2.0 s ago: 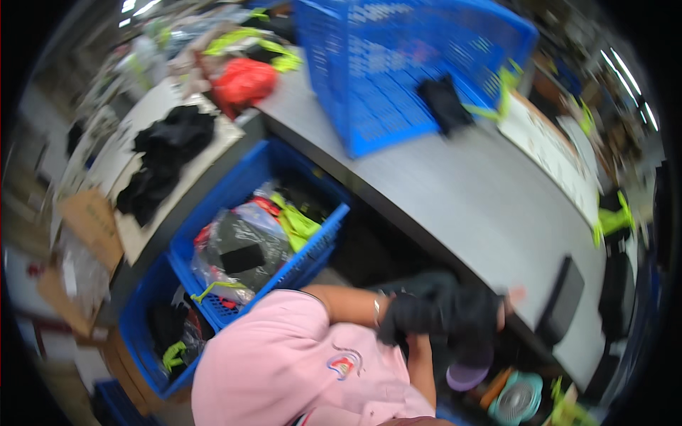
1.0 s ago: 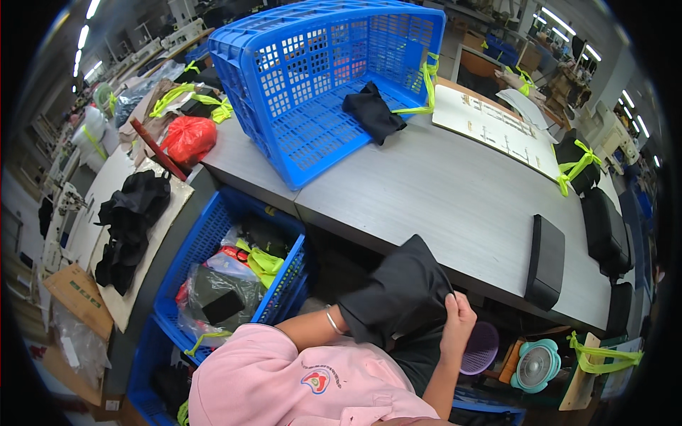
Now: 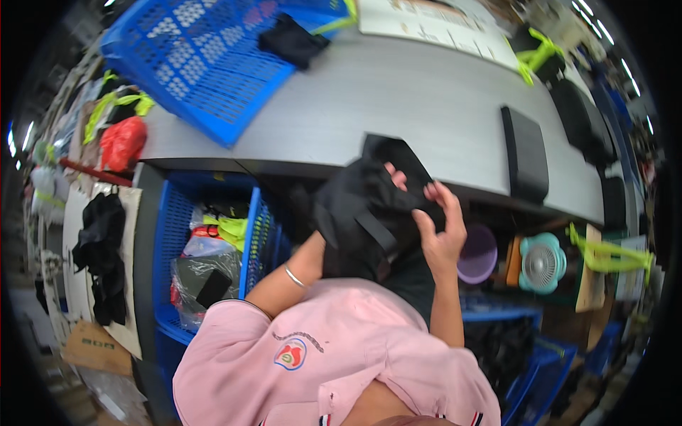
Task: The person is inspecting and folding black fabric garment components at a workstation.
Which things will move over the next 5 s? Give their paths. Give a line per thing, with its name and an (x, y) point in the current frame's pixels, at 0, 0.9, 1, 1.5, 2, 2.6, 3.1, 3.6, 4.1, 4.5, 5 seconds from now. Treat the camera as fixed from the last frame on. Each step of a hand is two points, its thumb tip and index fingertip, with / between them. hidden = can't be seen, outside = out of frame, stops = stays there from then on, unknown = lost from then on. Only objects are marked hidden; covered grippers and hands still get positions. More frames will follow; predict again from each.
black fabric pouch with strap loop: (370, 208) (388, 226) (387, 223) (430, 129) (433, 124) (443, 139) (447, 140) (436, 142) (439, 137) (432, 134) (429, 125)
left hand: (392, 205)/(408, 180) (401, 229)/(414, 216) (395, 227)/(409, 217) (402, 170)/(409, 163) (406, 144)/(395, 119) (413, 128)/(406, 110) (416, 157)/(426, 145) (415, 165)/(418, 157) (403, 156)/(411, 144) (402, 148)/(399, 136) (399, 142)/(390, 132)
right hand: (422, 210)/(439, 188) (437, 225)/(432, 209) (431, 235)/(430, 224) (486, 143)/(487, 138) (415, 170)/(426, 157) (446, 168)/(447, 159) (445, 177)/(453, 166) (437, 180)/(444, 174) (412, 179)/(424, 181) (456, 169)/(465, 163) (462, 165)/(473, 152)

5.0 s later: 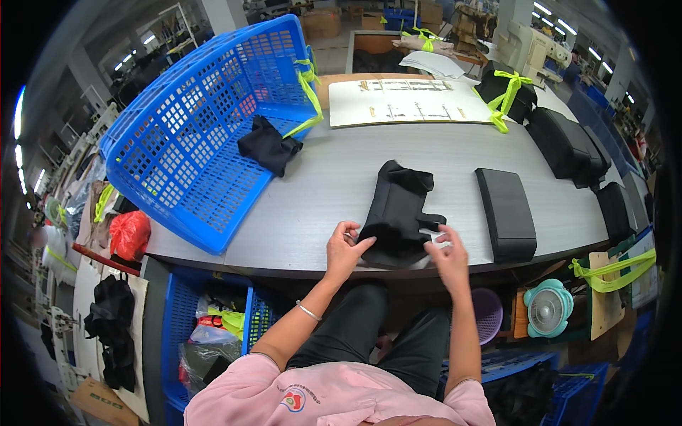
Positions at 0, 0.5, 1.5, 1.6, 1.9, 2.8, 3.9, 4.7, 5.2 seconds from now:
black fabric pouch with strap loop: (397, 213) (396, 219) (396, 219) (396, 219) (396, 219) (396, 219) (426, 265) (428, 272) (427, 273)
dark gray foam insert sheet: (507, 211) (509, 212) (407, 334) (404, 335) (391, 332) (398, 299) (407, 324) (415, 329) (427, 334)
left hand: (368, 238)/(359, 228) (495, 407)/(516, 407) (383, 309)/(430, 318) (374, 309)/(431, 318) (352, 339)/(423, 311) (370, 265)/(364, 249) (403, 318)/(388, 278) (392, 321)/(405, 302) (393, 329)/(408, 307)
right hand: (435, 246)/(444, 230) (501, 226)/(509, 224) (394, 368)/(395, 369) (394, 373)/(394, 375) (402, 380)/(403, 385) (408, 328)/(415, 309) (433, 286)/(429, 273) (439, 296)/(434, 282) (447, 303)/(437, 287)

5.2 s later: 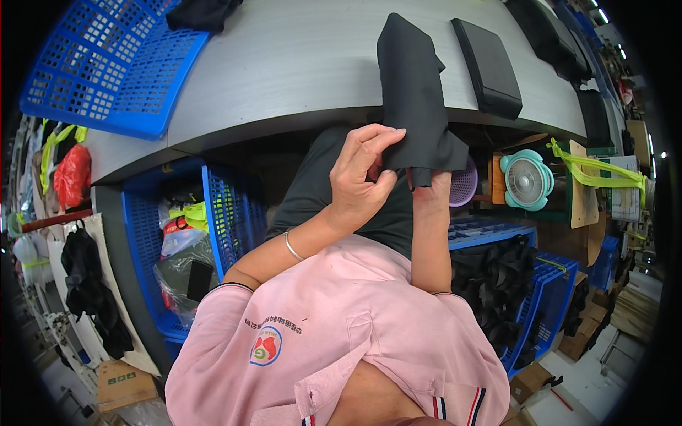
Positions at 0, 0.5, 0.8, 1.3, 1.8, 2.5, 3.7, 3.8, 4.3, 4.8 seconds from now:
black fabric pouch with strap loop: (416, 98) (414, 105) (411, 106) (401, 94) (384, 75) (357, 75) (344, 150) (345, 150) (345, 164) (364, 168)
dark gray foam insert sheet: (420, 177) (405, 178) (404, 178) hidden hidden hidden hidden hidden hidden hidden
left hand: (381, 169)/(401, 134) (379, 172)/(402, 140) (377, 173)/(399, 142) (366, 166)/(387, 127) (331, 134)/(335, 111) (345, 138)/(352, 134) (314, 140)/(334, 145) (310, 137)/(334, 139) (338, 158)/(337, 150) (349, 160)/(350, 153)
right hand: (440, 139)/(424, 121) (429, 133)/(418, 118) (425, 130)/(418, 113) (417, 117)/(408, 105) (369, 108)/(380, 91) (341, 140)/(344, 134) (374, 154)/(374, 149) (369, 157)/(368, 138) (367, 150)/(387, 151) (397, 162)/(403, 159)

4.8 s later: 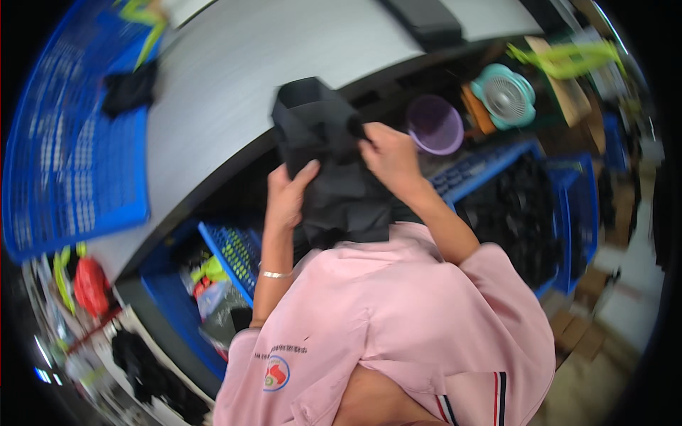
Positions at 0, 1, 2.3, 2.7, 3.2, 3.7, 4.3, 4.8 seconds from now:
black fabric pouch with strap loop: (332, 165) (532, 216) hidden hidden hidden hidden hidden hidden
black fabric pouch with strap loop: (130, 89) (130, 89) (174, 99) (295, 102) (336, 120) (374, 148) (347, 124) (290, 134)
left hand: (316, 163)/(316, 155) (373, 164)/(367, 146) (193, 105)/(185, 98) (357, 167)/(370, 153) (415, 199)/(425, 181) (349, 146)/(342, 129) (309, 123)/(314, 119) (232, 89)/(245, 92)
right hand: (362, 143)/(367, 138) (525, 227)/(530, 230) (322, 157)/(310, 145) (315, 141)/(301, 124) (331, 155)/(318, 137) (337, 134)/(326, 118) (310, 129)/(308, 120) (360, 159)/(358, 143)

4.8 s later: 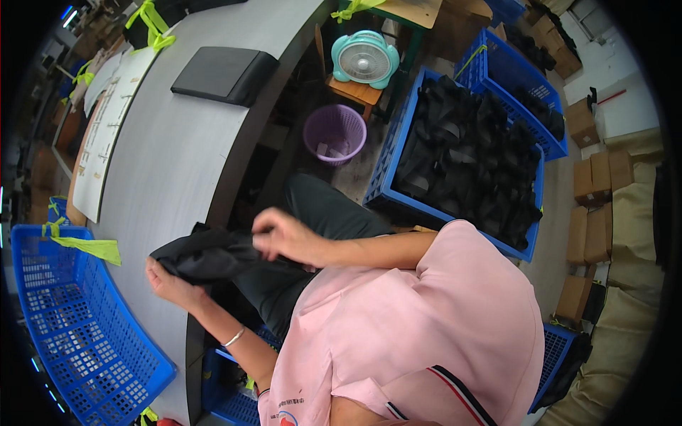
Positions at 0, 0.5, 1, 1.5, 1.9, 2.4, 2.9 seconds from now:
black fabric pouch with strap loop: (208, 257) (240, 234) (251, 280) (199, 249) (217, 284) (197, 304) (188, 288)
left hand: (151, 258)/(160, 253) (241, 238)/(219, 227) (205, 264)/(216, 247) (249, 258)/(236, 243) (239, 263)/(221, 253) (230, 289)/(213, 272) (221, 270)/(207, 249)
right hand: (257, 243)/(253, 227) (247, 194)/(250, 193) (239, 259)/(235, 251) (249, 252)/(264, 257) (273, 284)/(284, 286) (212, 235)/(220, 240) (212, 222)/(198, 207)

